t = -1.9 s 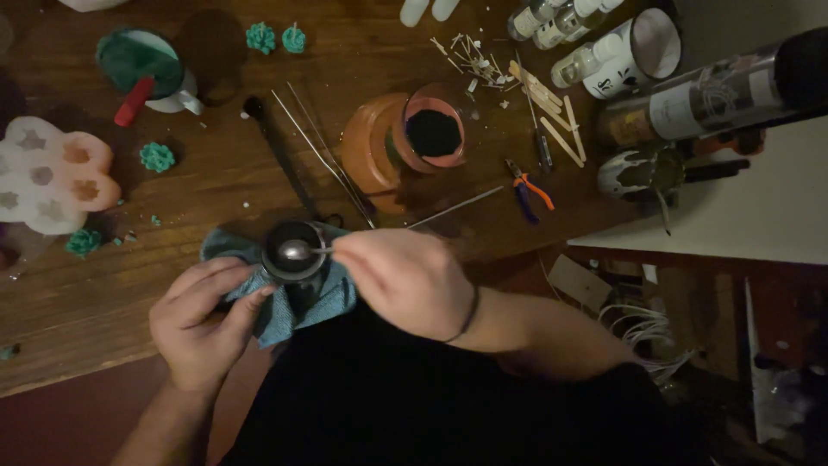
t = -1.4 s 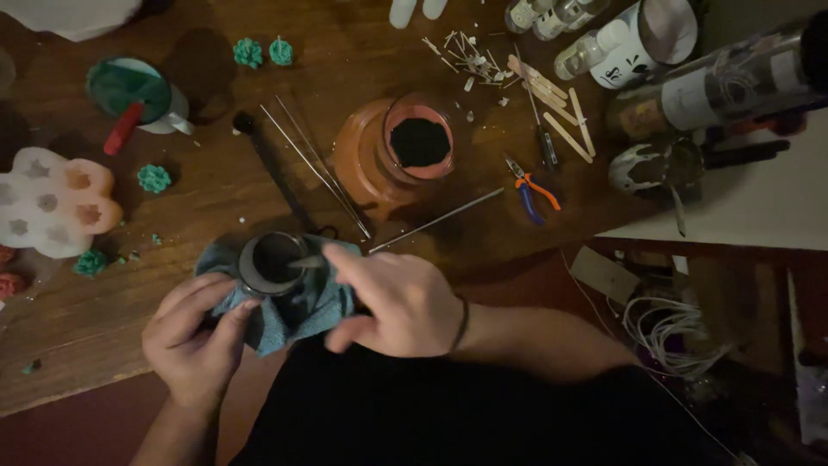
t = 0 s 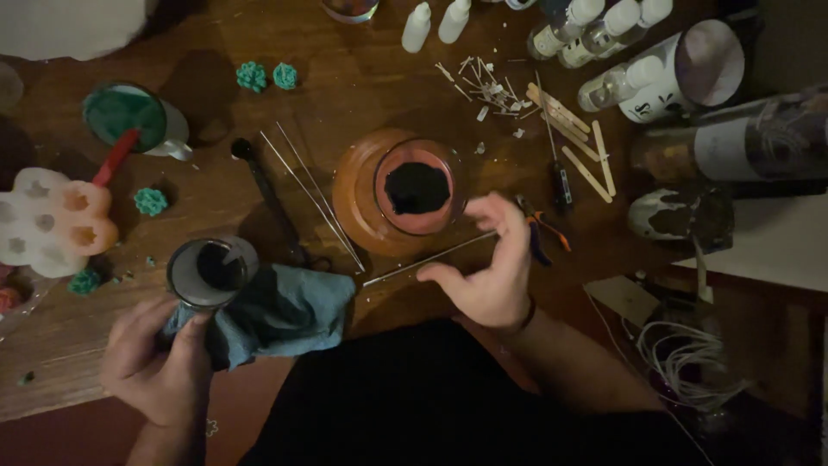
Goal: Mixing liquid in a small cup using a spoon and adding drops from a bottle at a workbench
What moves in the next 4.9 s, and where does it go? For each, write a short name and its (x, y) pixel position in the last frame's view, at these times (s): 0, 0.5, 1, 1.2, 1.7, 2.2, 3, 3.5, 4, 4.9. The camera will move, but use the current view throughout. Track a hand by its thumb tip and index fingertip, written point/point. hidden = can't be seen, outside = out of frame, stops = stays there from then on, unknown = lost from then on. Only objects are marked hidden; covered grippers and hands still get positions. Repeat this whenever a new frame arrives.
right hand: (418, 267)/(495, 198) (394, 241)/(482, 133) (387, 229)/(471, 127) (387, 235)/(473, 129) (385, 229)/(474, 121) (387, 231)/(469, 122) (387, 232)/(466, 120) (386, 232)/(464, 118) (388, 228)/(461, 120) (400, 230)/(463, 130)

